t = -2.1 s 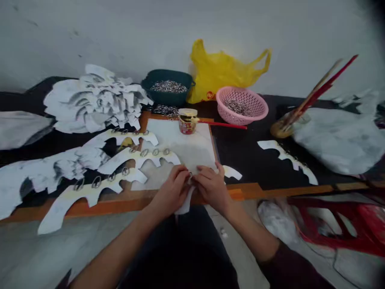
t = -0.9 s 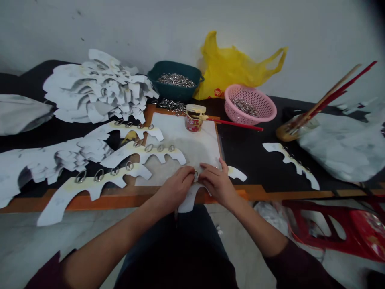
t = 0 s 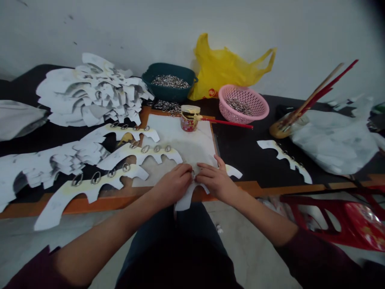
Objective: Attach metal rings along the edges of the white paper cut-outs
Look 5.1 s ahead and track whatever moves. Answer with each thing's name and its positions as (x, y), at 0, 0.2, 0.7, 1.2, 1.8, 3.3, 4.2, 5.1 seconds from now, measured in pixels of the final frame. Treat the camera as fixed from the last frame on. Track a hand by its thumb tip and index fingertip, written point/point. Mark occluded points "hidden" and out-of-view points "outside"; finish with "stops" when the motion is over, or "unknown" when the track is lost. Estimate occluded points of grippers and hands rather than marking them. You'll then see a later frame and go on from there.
white paper cut-out with metal rings: (200, 173) (200, 173) (199, 173) (200, 178) (197, 185) (190, 184) (189, 174) (192, 189)
left hand: (191, 179)/(192, 181) (193, 179)/(191, 181) (192, 180)/(192, 180) (191, 181)/(191, 182) (189, 185)/(184, 182) (174, 178)/(177, 173) (184, 199)/(184, 179) (192, 191)/(189, 186)
right hand: (202, 179)/(196, 183) (204, 180)/(196, 184) (204, 182)/(195, 184) (205, 173)/(203, 167) (191, 180)/(193, 179) (196, 184)/(187, 174) (195, 171)/(195, 162) (194, 186)/(193, 178)

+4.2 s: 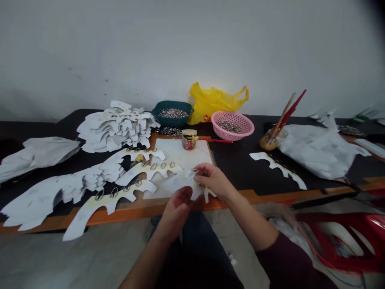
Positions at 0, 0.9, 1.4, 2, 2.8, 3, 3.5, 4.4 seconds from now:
white paper cut-out with metal rings: (191, 181) (193, 193) (188, 189) (204, 188) (198, 190) stops
left hand: (187, 199)/(187, 186) (194, 194)/(192, 192) (192, 190)/(188, 192) (179, 199)/(197, 180) (201, 183)/(195, 184) (202, 187)/(194, 187) (195, 187)/(190, 186) (197, 189)/(192, 188)
right hand: (195, 178)/(195, 172) (195, 190)/(194, 185) (194, 190)/(193, 188) (216, 183)/(214, 186) (206, 190)/(202, 191) (205, 191)/(201, 193) (204, 188)/(201, 180) (199, 192)/(198, 182)

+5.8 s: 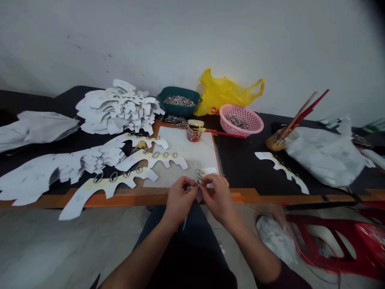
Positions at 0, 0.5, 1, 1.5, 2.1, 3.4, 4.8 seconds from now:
white paper cut-out with metal rings: (200, 181) (201, 182) (198, 187) (205, 180) (208, 187) (206, 193) (206, 198)
left hand: (198, 186)/(195, 186) (198, 187)/(194, 188) (198, 189)/(193, 189) (206, 185)/(201, 178) (205, 187)/(202, 190) (202, 189)/(204, 193) (197, 190)/(207, 181)
right hand: (204, 187)/(203, 184) (205, 186)/(204, 186) (204, 186)/(196, 178) (214, 184)/(214, 188) (211, 187)/(213, 191) (212, 191)/(212, 196) (214, 197)/(216, 202)

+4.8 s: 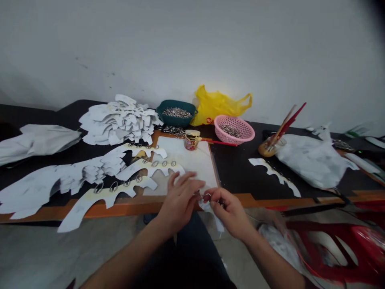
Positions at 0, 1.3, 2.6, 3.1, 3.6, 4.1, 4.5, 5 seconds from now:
white paper cut-out with metal rings: (205, 202) (200, 187) stops
left hand: (196, 196)/(205, 185) (194, 179)/(197, 168) (195, 186)/(201, 188) (197, 191)/(200, 191) (201, 187)/(200, 189) (200, 188)/(199, 189) (199, 198)/(199, 192) (199, 201)/(199, 193)
right hand: (211, 201)/(214, 206) (203, 189)/(201, 187) (207, 188)/(204, 191) (207, 187)/(204, 192) (208, 187)/(203, 190) (210, 191)/(203, 190) (211, 193)/(204, 192) (209, 195)/(201, 192)

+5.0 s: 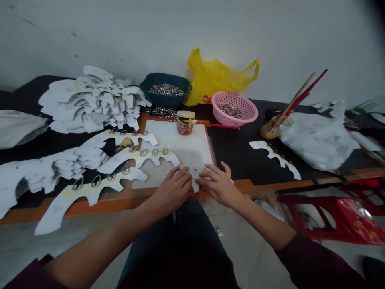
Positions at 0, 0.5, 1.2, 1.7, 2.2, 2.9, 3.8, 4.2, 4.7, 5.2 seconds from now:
white paper cut-out with metal rings: (196, 177) (197, 177) (188, 172) (189, 180) (191, 177) (187, 185) (183, 183) (179, 180) (176, 179) (186, 174)
left hand: (193, 192)/(193, 183) (194, 195)/(196, 183) (175, 201)/(171, 194) (192, 178)/(194, 175) (188, 177)/(190, 177) (188, 188)/(184, 175) (193, 190)/(189, 177) (192, 187)/(187, 174) (188, 183)/(186, 174) (181, 202)/(176, 186)
right hand: (204, 186)/(196, 182) (208, 175)/(203, 175) (201, 167)/(205, 164) (196, 179)/(194, 176) (198, 176)/(194, 172) (195, 183)/(188, 178) (197, 186)/(192, 186) (196, 184)/(191, 182) (195, 183)/(188, 180) (204, 173)/(201, 177)

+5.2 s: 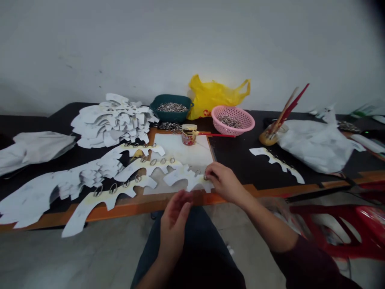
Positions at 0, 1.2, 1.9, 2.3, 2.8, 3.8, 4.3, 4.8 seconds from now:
white paper cut-out with metal rings: (192, 177) (201, 197) (199, 199) (197, 199) (196, 199) (197, 201) (198, 202) (195, 207)
left hand: (189, 201)/(183, 187) (201, 182)/(198, 182) (201, 185)/(198, 185) (199, 185)/(196, 186) (198, 185)/(197, 187) (199, 188)/(198, 190) (199, 188)/(195, 191) (197, 192)/(195, 193)
right hand: (208, 176)/(205, 179) (207, 183)/(206, 176) (204, 187)/(202, 178) (204, 188)/(205, 174) (203, 189)/(202, 175) (203, 189)/(202, 190) (205, 185)/(203, 187) (204, 189)/(198, 183)

